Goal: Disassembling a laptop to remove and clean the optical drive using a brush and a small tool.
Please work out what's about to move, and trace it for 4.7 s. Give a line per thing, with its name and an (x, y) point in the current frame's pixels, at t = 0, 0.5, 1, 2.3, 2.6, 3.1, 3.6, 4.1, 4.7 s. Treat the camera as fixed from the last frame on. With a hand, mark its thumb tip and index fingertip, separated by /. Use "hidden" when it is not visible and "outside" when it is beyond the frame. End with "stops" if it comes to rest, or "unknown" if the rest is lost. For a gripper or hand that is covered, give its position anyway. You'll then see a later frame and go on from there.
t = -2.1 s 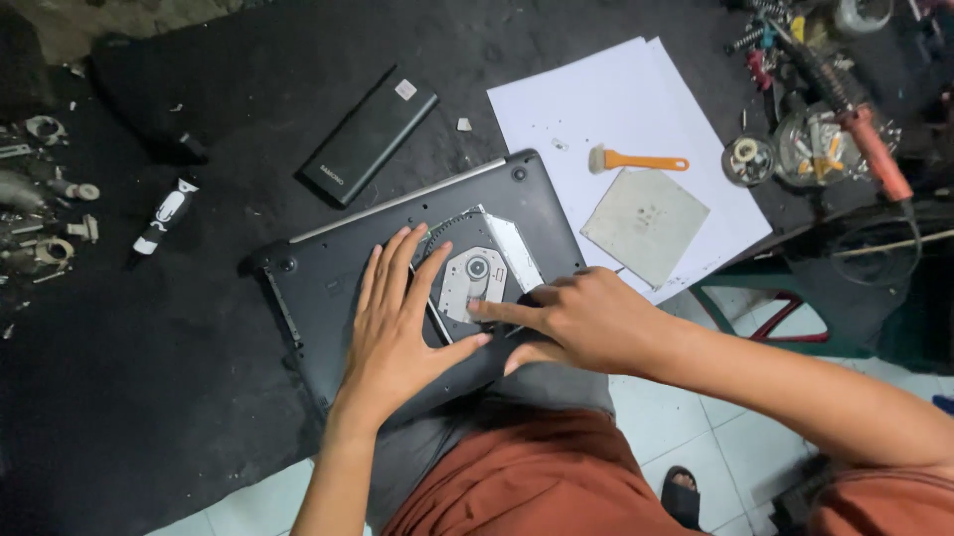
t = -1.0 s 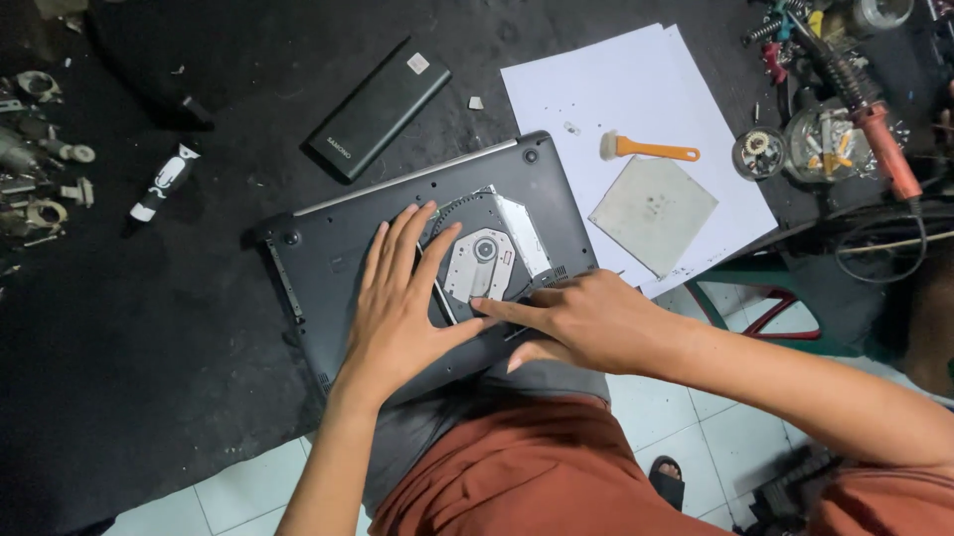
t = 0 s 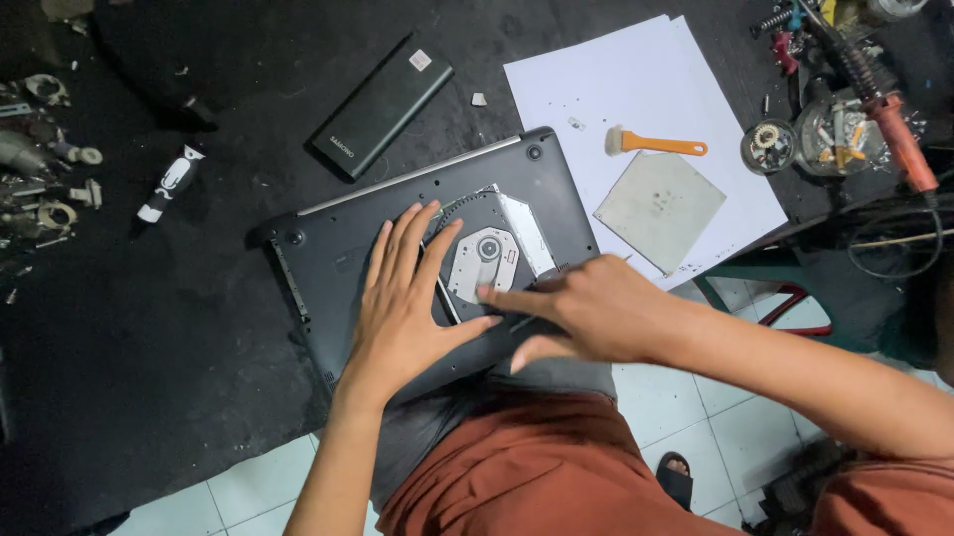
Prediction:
right hand: (518, 371)/(482, 289) (521, 382)/(482, 300) (516, 353)/(484, 280) (516, 358)/(484, 279) (516, 345)/(490, 265) (518, 352)/(489, 269) (524, 381)/(482, 298) (519, 383)/(484, 302) (585, 150)/(587, 116)

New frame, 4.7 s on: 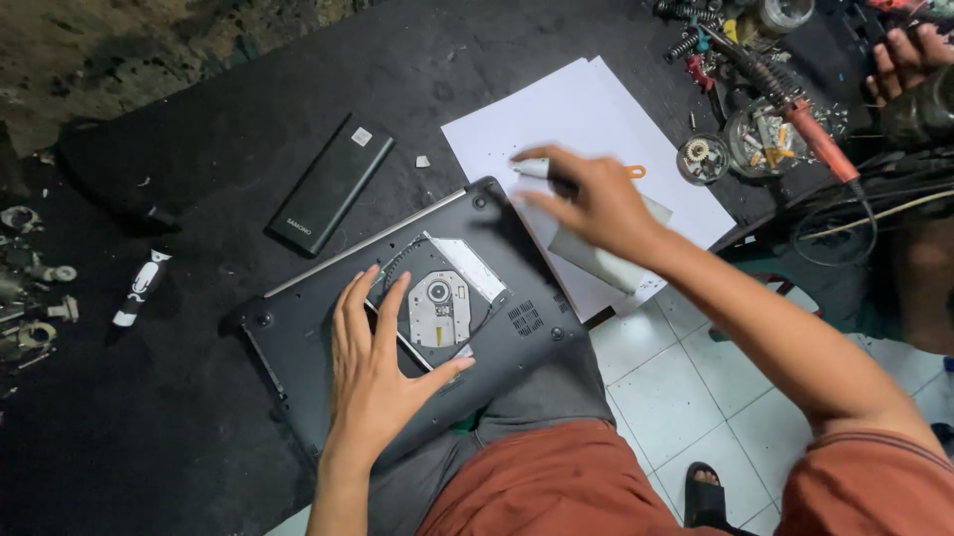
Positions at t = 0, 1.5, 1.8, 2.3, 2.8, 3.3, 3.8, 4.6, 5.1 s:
thin black screwdriver: (556, 177) (554, 331) (521, 330) (531, 342) (531, 370) (607, 321) (615, 403) (594, 383) (570, 393)
left hand: (468, 360)/(405, 275) (459, 397)/(461, 389) (486, 362)/(478, 349) (484, 363)/(477, 363) (450, 374)/(456, 378) (461, 386)/(476, 386) (468, 413)/(482, 414) (465, 395)/(478, 387) (462, 376)/(474, 377)
right hand: (517, 196)/(514, 166) (516, 345)/(520, 356) (492, 342)/(503, 356) (493, 354)/(483, 366) (508, 380)/(488, 360) (606, 328)/(702, 254) (609, 421)/(723, 401) (573, 372)/(675, 384) (538, 422)/(652, 415)

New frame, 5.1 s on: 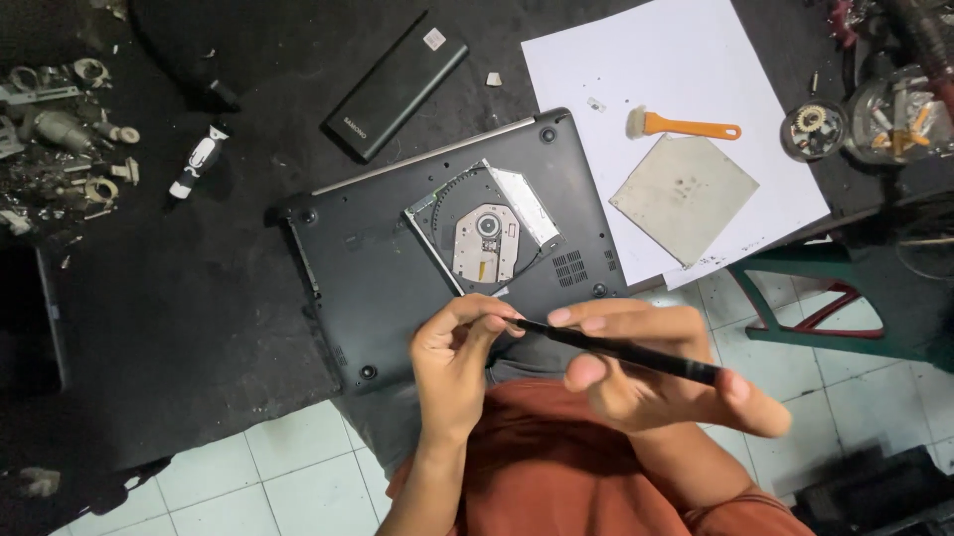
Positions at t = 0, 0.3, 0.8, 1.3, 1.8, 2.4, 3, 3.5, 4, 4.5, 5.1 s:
thin black screwdriver: (619, 350) (609, 321) (570, 188) (546, 190) (528, 203) (521, 212) (525, 207) (527, 204) stops
left hand: (499, 313)/(510, 316) (506, 305)/(519, 306) (466, 291)/(442, 227) (495, 315)/(438, 206) stops
right hand: (575, 373)/(708, 390) (574, 317)/(675, 343) (556, 199)/(626, 162) (543, 203)/(582, 172) (522, 212)/(557, 193) (537, 223)/(545, 212) (528, 215)/(548, 202) (520, 219)/(551, 189) (526, 219)/(562, 180) (521, 214)/(562, 183) (527, 215)/(554, 183)

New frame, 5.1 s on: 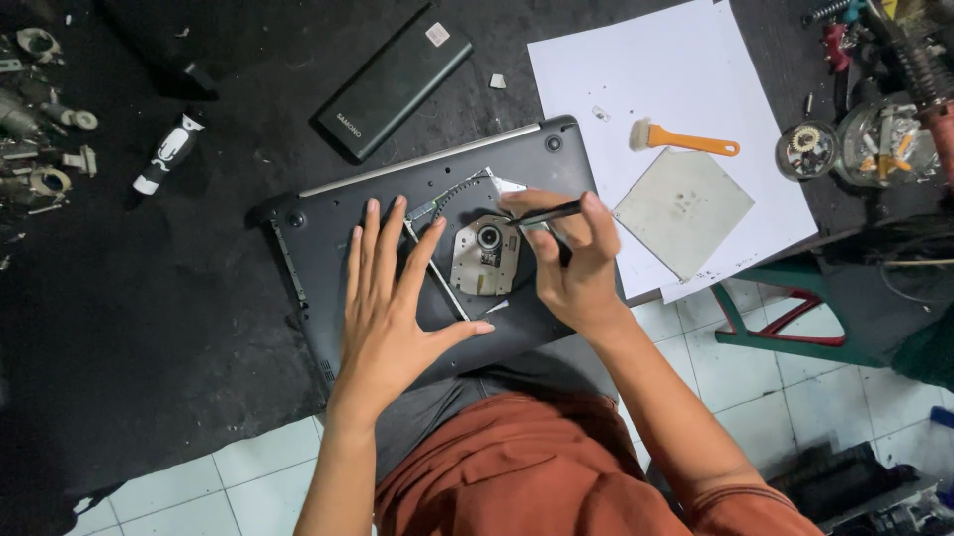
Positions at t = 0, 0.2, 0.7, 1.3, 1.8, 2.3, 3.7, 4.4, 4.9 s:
small orange brush: (684, 141) (684, 141) (684, 141) (684, 141) (684, 141) (684, 141) (712, 145) hidden hidden
thin black screwdriver: (547, 214) (544, 222) (537, 218) (540, 221) (737, 179) (716, 196) hidden hidden hidden
left hand: (492, 324)/(443, 218) (492, 324)/(443, 219) (492, 323)/(443, 217) (494, 323)/(444, 219) (494, 325)/(444, 218) (489, 324)/(440, 218) (490, 325)/(441, 219) (489, 326)/(399, 210) (481, 321)/(404, 209)
right hand: (541, 230)/(580, 202) (531, 229)/(581, 223) (534, 227)/(564, 214) (537, 228)/(570, 225) (734, 174)/(729, 169) (706, 203)/(691, 194) (719, 161)/(742, 156) (484, 262)/(474, 255) (427, 260)/(440, 258)

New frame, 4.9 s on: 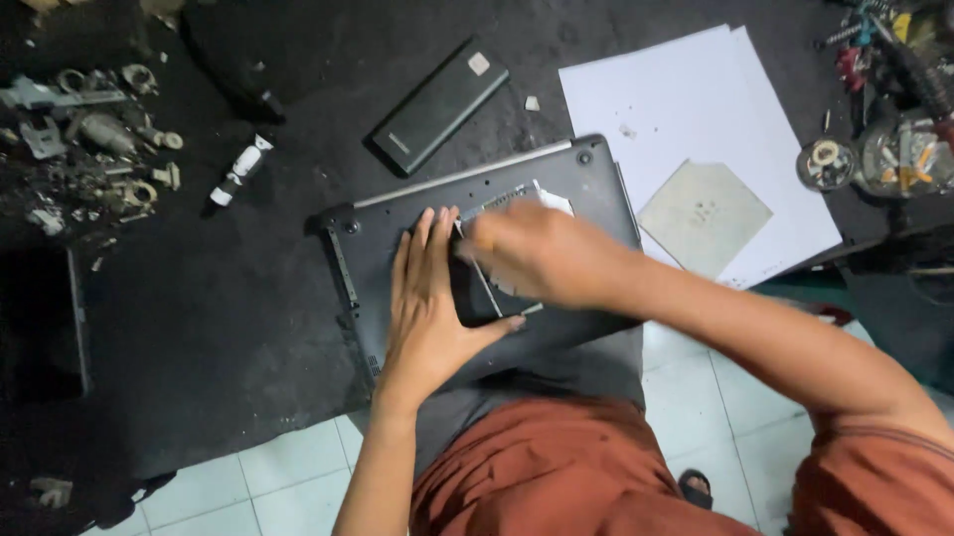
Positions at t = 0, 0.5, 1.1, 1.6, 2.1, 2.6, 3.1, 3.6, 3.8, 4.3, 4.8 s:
small orange brush: hidden (624, 248) (543, 176) (487, 195) (490, 271) (572, 288) (565, 257) (558, 189) (509, 189) (513, 194) (496, 242)
right hand: (474, 257)/(486, 256) (625, 243)/(636, 236) (533, 173)/(551, 185) (477, 191)/(496, 202) (474, 270)/(492, 267) (576, 288)/(580, 282) (555, 256)/(568, 265) (562, 198)/(565, 214) (493, 202)/(518, 196) (500, 209)/(506, 211) (530, 251)/(497, 259)

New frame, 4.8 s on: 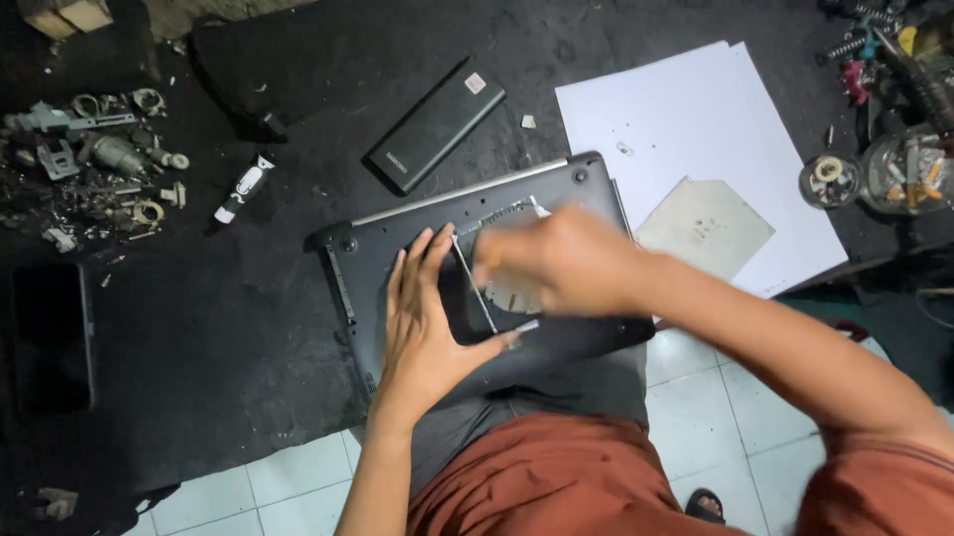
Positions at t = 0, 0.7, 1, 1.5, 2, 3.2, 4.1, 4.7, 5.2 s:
laptop optical drive: (519, 268) (519, 268) (519, 268) (519, 268) (519, 268) (524, 280) (510, 302) (513, 291) (508, 291)
small orange brush: (489, 262) (566, 230) (604, 235) (555, 293) (553, 327) (765, 169) (765, 169) (765, 169) hidden
gray metal drive cover: (707, 231) (707, 231) (707, 231) (707, 231) (707, 231) (707, 231) (765, 248) (522, 300) (516, 304)
left hand: (521, 334)/(449, 235) (517, 329)/(460, 243) (516, 328)/(460, 241) (522, 332)/(461, 244) (523, 332)/(469, 244) (510, 346)/(472, 256) (481, 319)/(455, 262) (456, 305)/(445, 260) (453, 305)/(448, 268)
right hand: (523, 271)/(489, 280) (570, 242)/(564, 259) (591, 242)/(613, 244) (555, 285)/(552, 297) (558, 319)/(551, 321) (692, 286)/(743, 220) (829, 257)/(849, 238) (578, 293)/(580, 237) (561, 296)/(559, 247)

